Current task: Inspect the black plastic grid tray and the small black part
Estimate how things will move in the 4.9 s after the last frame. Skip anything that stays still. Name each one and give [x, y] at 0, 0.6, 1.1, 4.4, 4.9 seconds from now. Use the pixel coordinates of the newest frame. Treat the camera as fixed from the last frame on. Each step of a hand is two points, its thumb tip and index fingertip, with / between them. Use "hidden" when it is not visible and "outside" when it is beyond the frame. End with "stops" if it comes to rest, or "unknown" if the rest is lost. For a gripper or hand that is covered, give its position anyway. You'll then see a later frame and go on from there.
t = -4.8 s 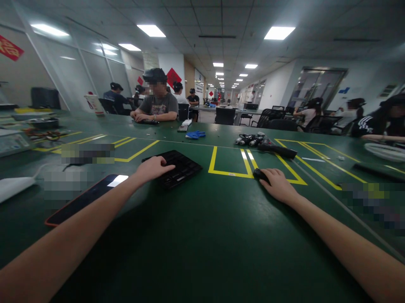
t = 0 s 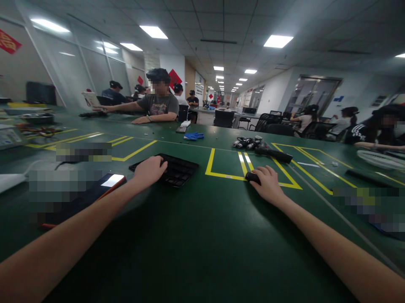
black plastic grid tray: [167, 171] [166, 170] [166, 170] [221, 204] [219, 201]
left hand: [167, 164]/[165, 164] [209, 221]/[219, 214] [202, 200]/[198, 198] [200, 197]/[199, 200] [193, 186]/[191, 184]

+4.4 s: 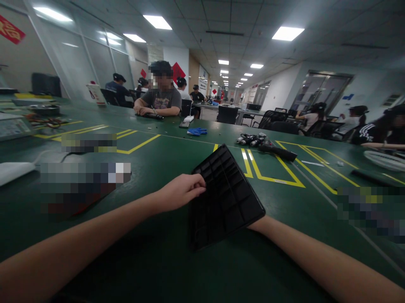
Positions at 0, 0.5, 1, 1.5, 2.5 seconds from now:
black plastic grid tray: [225, 197] [223, 195] [222, 193] [178, 167] [180, 167]
left hand: [204, 190]/[203, 193] [198, 179]/[195, 177] [206, 191]/[202, 180] [176, 164]/[169, 162] [223, 239]/[231, 234]

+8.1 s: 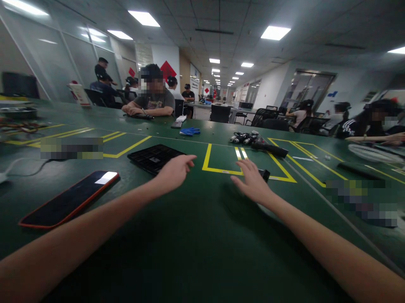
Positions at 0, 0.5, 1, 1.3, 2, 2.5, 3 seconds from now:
black plastic grid tray: [158, 160] [158, 160] [158, 160] [158, 160] [153, 162] [161, 164] [222, 179]
left hand: [182, 165]/[192, 159] [219, 212]/[224, 191] [205, 187]/[200, 186] [192, 171]/[191, 173] [162, 161]/[152, 161] [158, 165]/[148, 167] [215, 178]/[212, 172]
right hand: [233, 177]/[236, 163] [233, 182]/[232, 164] [252, 175]/[252, 167] [252, 175]/[252, 167] [252, 175]/[252, 167] [252, 174]/[252, 166] [225, 187]/[222, 171]

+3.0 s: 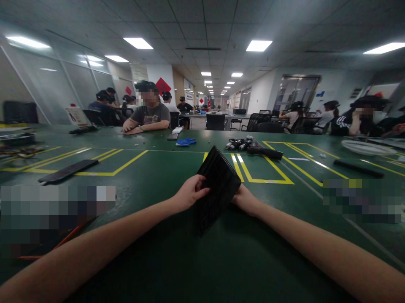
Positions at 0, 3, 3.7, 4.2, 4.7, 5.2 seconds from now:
black plastic grid tray: [215, 189] [216, 194] [163, 174] stops
left hand: [210, 189]/[207, 183] [203, 194]/[200, 186] [166, 164]/[169, 163] [202, 196]/[209, 188] [197, 197]/[199, 192] [164, 168]/[165, 168]

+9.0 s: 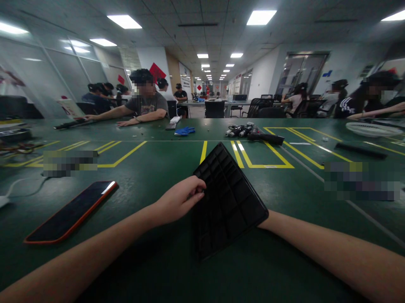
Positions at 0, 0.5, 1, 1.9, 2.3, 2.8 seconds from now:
black plastic grid tray: [227, 200] [217, 189] [210, 179] [154, 159] stops
left hand: [202, 195]/[205, 193] [197, 187]/[195, 186] [196, 180]/[192, 174] [200, 174]/[212, 168] [213, 191]/[221, 187] [209, 178]/[204, 175]

